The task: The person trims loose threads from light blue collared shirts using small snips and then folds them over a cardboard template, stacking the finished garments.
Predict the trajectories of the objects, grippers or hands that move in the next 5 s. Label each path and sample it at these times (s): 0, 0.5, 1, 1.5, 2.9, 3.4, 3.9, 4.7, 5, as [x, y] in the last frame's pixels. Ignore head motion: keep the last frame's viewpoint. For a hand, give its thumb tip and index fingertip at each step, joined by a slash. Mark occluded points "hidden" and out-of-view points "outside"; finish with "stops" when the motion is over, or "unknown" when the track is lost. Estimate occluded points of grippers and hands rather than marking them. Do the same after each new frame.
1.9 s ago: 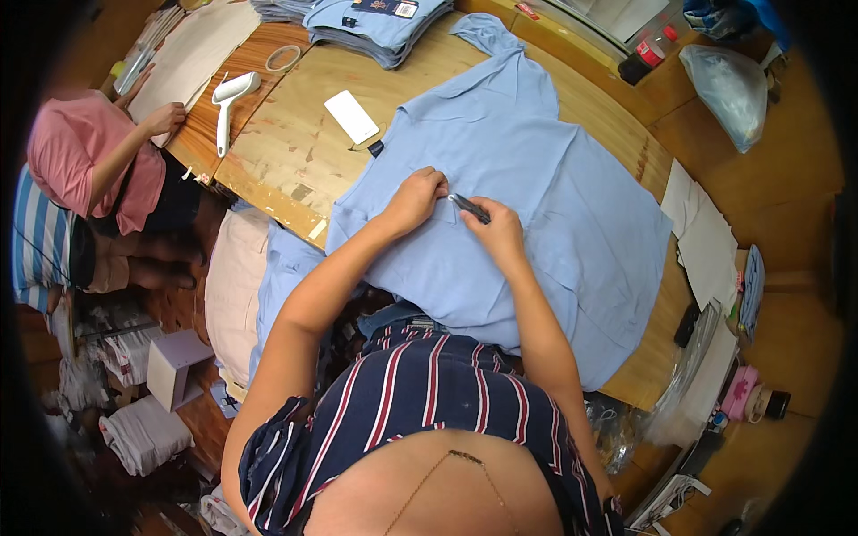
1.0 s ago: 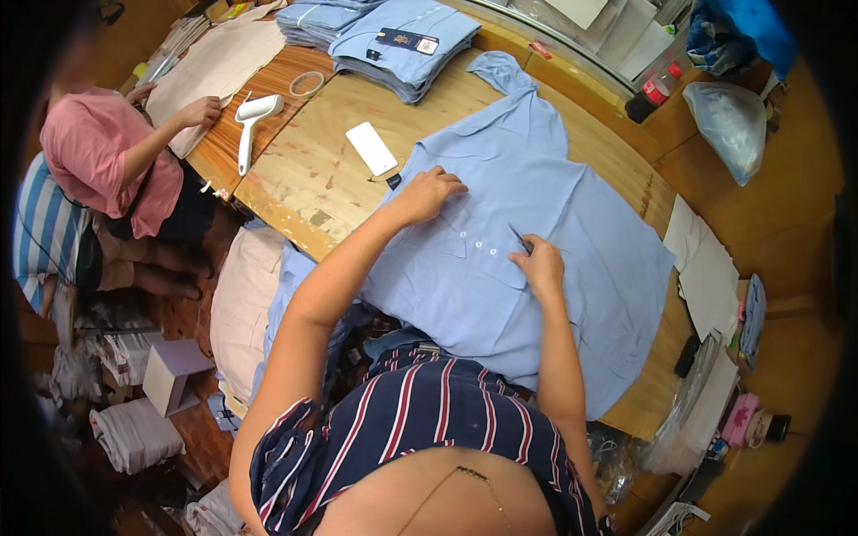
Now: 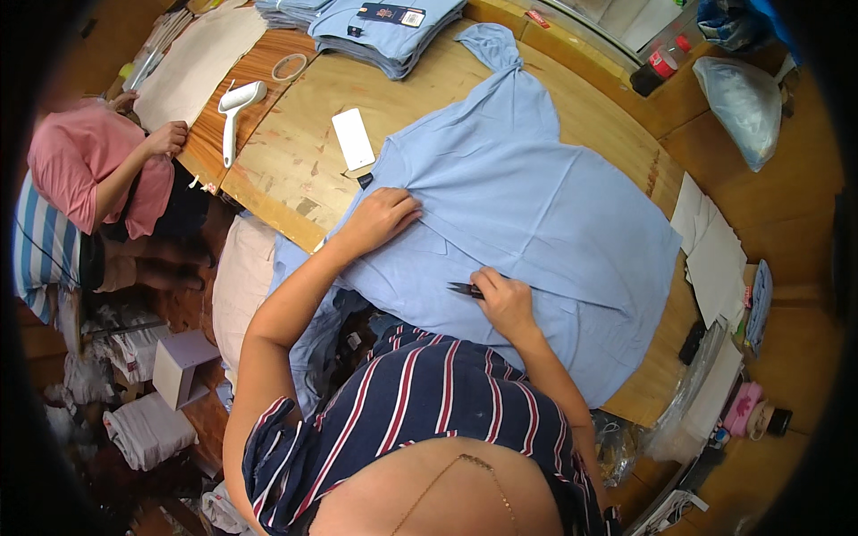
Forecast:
light blue shirt: [516, 241] [521, 232] [516, 243] [514, 245] [527, 255] stops
black thread snips: [468, 289] [461, 218] [452, 243] [445, 237] [541, 334] [545, 303] [537, 303] [525, 301] [529, 301]
left hand: [417, 218]/[416, 208] [425, 220]/[422, 215] [419, 221]/[419, 218] [420, 229]/[419, 226] [493, 277]/[492, 272] [517, 281]/[518, 274] [519, 274]/[519, 270] [524, 268]/[524, 266] [526, 267]/[526, 266]
right hand: [478, 291]/[478, 280] [451, 221]/[462, 215] [447, 250]/[458, 235] [444, 246]/[455, 237] [553, 334]/[554, 329] [536, 302]/[540, 298] [527, 301]/[539, 298] [521, 303]/[532, 297] [522, 302]/[531, 294]

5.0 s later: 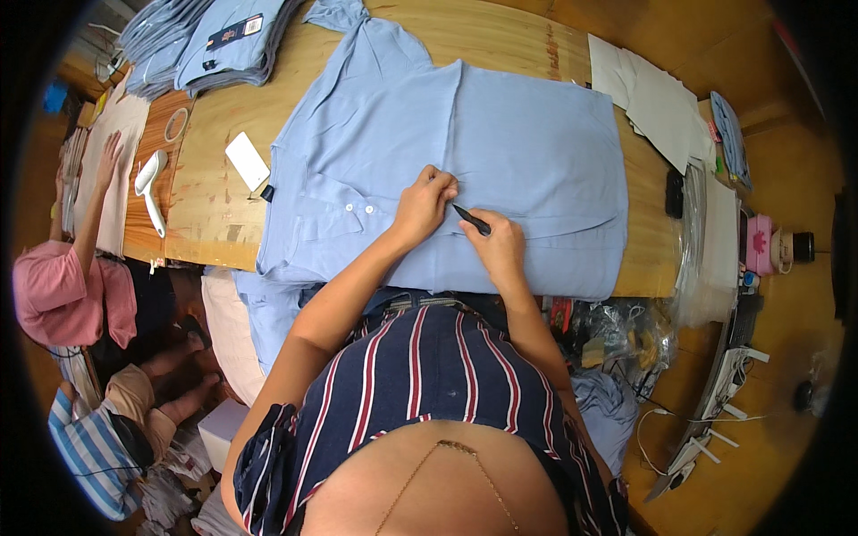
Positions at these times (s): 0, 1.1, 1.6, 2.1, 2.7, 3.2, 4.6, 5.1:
light blue shirt: [449, 177] [438, 183] [443, 181] [445, 180] [446, 179] [445, 182] [450, 169] [470, 127]
black thread snips: [472, 220] [538, 197] [521, 180] [481, 200] [478, 209] [481, 193] [672, 260] [672, 260]
left hand: [453, 188]/[452, 187] [334, 203]/[330, 199] [389, 204]/[391, 194] [448, 195]/[447, 192] [442, 187]/[444, 188] [411, 193]/[412, 188] [324, 110]/[302, 101] [215, 22]/[215, 21]
right hand: [464, 223]/[472, 212] [526, 199]/[530, 194] [519, 185]/[527, 181] [469, 204]/[477, 199] [468, 219]/[476, 204] [465, 199]/[477, 190] [600, 147]/[627, 149] [716, 107]/[715, 93]

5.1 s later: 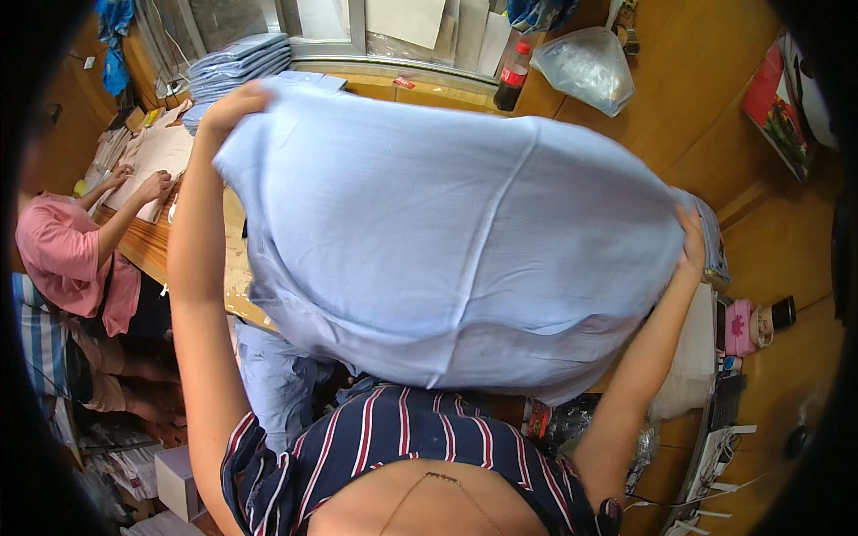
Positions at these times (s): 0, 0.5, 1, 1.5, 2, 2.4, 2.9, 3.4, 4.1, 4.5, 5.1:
light blue shirt: [463, 241] [531, 71] [454, 249] [450, 263] [455, 247] [447, 226] [454, 255] [450, 245] [450, 281] [443, 275] [447, 270]
left hand: [290, 108]/[287, 105] outside [303, 279]/[317, 263] [310, 296]/[310, 296] [330, 329]/[340, 321] [334, 282]/[325, 244] [399, 266]/[395, 258] [292, 277]/[295, 275] [312, 233]/[296, 217] [327, 217]/[315, 215] [350, 200]/[338, 190]
right hand: [680, 212]/[682, 200] [748, 182]/[752, 169] [606, 338]/[600, 329] [615, 361]/[613, 348] [634, 317]/[632, 308] [619, 307]/[617, 301] [618, 310]/[617, 307] [640, 345]/[641, 334] [598, 335]/[610, 333] [596, 342]/[604, 334] [617, 261]/[627, 259]

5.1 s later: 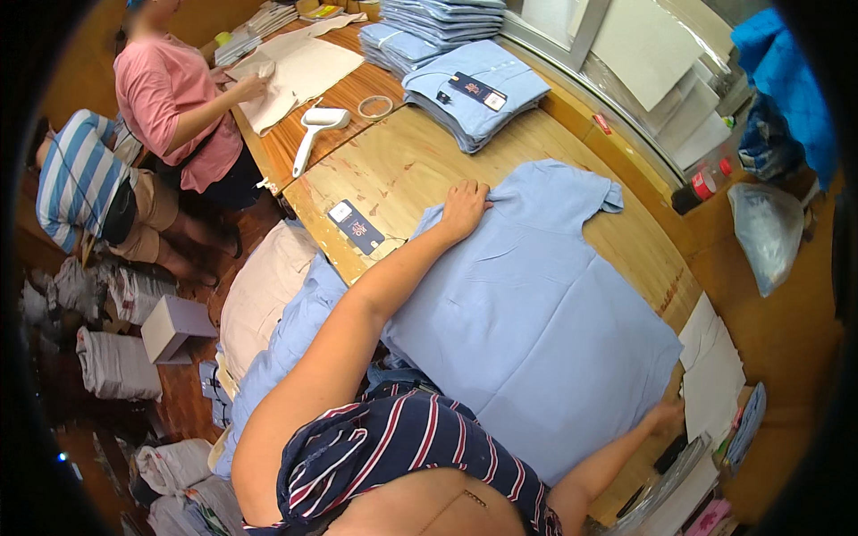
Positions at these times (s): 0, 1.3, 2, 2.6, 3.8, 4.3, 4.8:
light blue shirt: [536, 322] [531, 312] [521, 328] [516, 350] [543, 341] [521, 332] [566, 330]
black thread snips: [630, 502] hidden hidden [585, 311] [657, 441] [630, 495] [630, 495]
left hand: [485, 206]/[478, 190] [573, 273]/[570, 270] [562, 287]/[566, 292] [563, 272]/[559, 276] [375, 343]/[377, 347] [485, 197]/[481, 186] [527, 214]/[538, 186]
right hand: [673, 394]/[680, 395] [660, 383]/[674, 379] [662, 392]/[668, 389] [574, 287]/[574, 284] [651, 430]/[660, 434] [639, 344]/[655, 345] [685, 381]/[695, 368]

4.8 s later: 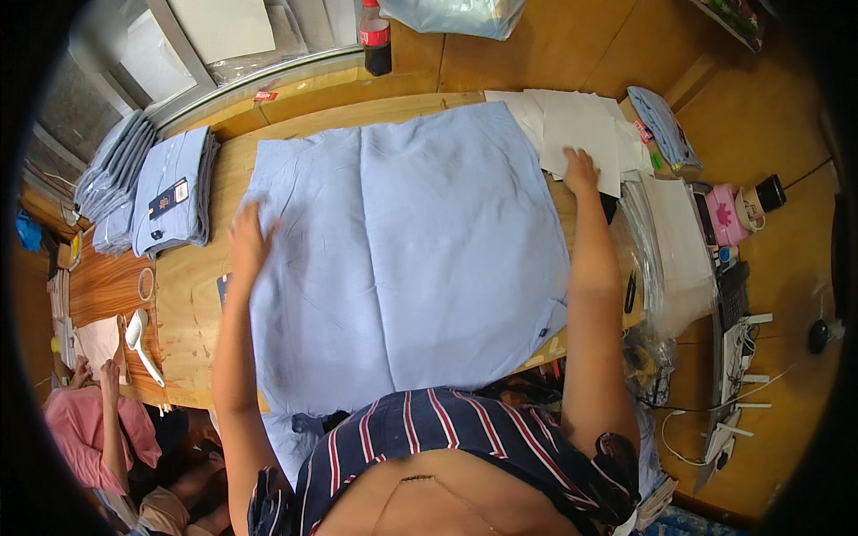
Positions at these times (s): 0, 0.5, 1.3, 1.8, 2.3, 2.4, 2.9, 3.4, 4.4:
light blue shirt: [395, 261] [365, 284] [370, 273] [370, 273] [370, 273] [370, 273] [388, 251] [383, 241] [351, 310]
cardboard folding template: [581, 138] [603, 127] [294, 287] [285, 301] [280, 301] [283, 298] [285, 287] [271, 343] [271, 343]
left hand: [277, 225]/[260, 200] [331, 354]/[310, 327] [294, 358]/[266, 345] [299, 350]/[275, 335] [291, 346]/[266, 330] [290, 346]/[265, 330] [257, 296]/[247, 291] [269, 165]/[257, 174] [281, 351]/[271, 327]
right hand: [565, 166]/[563, 147] [634, 145]/[636, 137] [366, 274]/[366, 259] [364, 287]/[372, 240] [362, 294]/[368, 249] [363, 294]/[368, 250] [486, 151]/[484, 141] [503, 117]/[494, 108] [520, 211]/[520, 200]

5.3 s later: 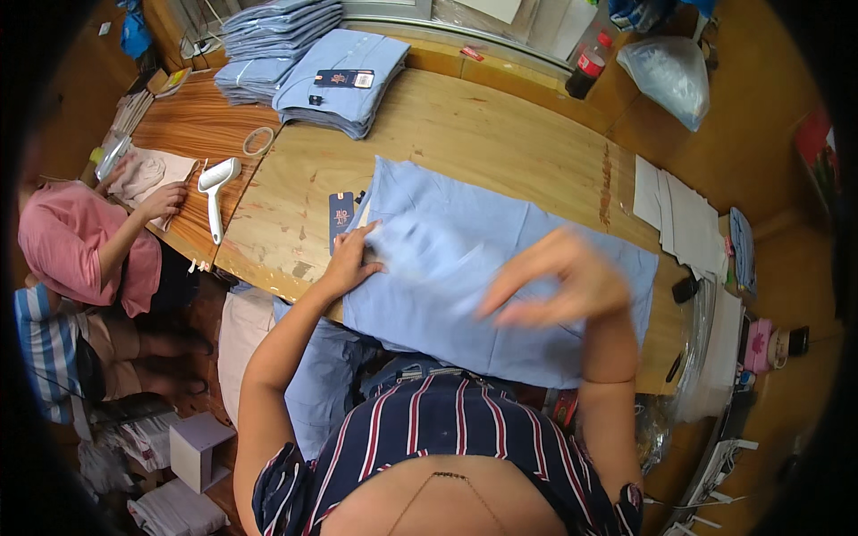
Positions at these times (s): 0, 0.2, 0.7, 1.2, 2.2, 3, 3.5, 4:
light blue shirt: [489, 275] [516, 279] [510, 283] [507, 289] [496, 291] [511, 303] [520, 302] [499, 293]
left hand: [379, 266]/[378, 222] [370, 246]/[391, 216] [417, 212]/[414, 190] [436, 173]/[431, 181] [379, 380]/[374, 342] [383, 221]/[380, 217] [544, 341]/[565, 316] [332, 303]/[328, 291]
right hand: [504, 314]/[489, 308] [375, 388]/[357, 387] [594, 302]/[595, 292] [527, 276]/[536, 249] [618, 408]/[622, 397] [651, 305]/[655, 304] [622, 324]/[640, 307] [428, 315]/[412, 303]

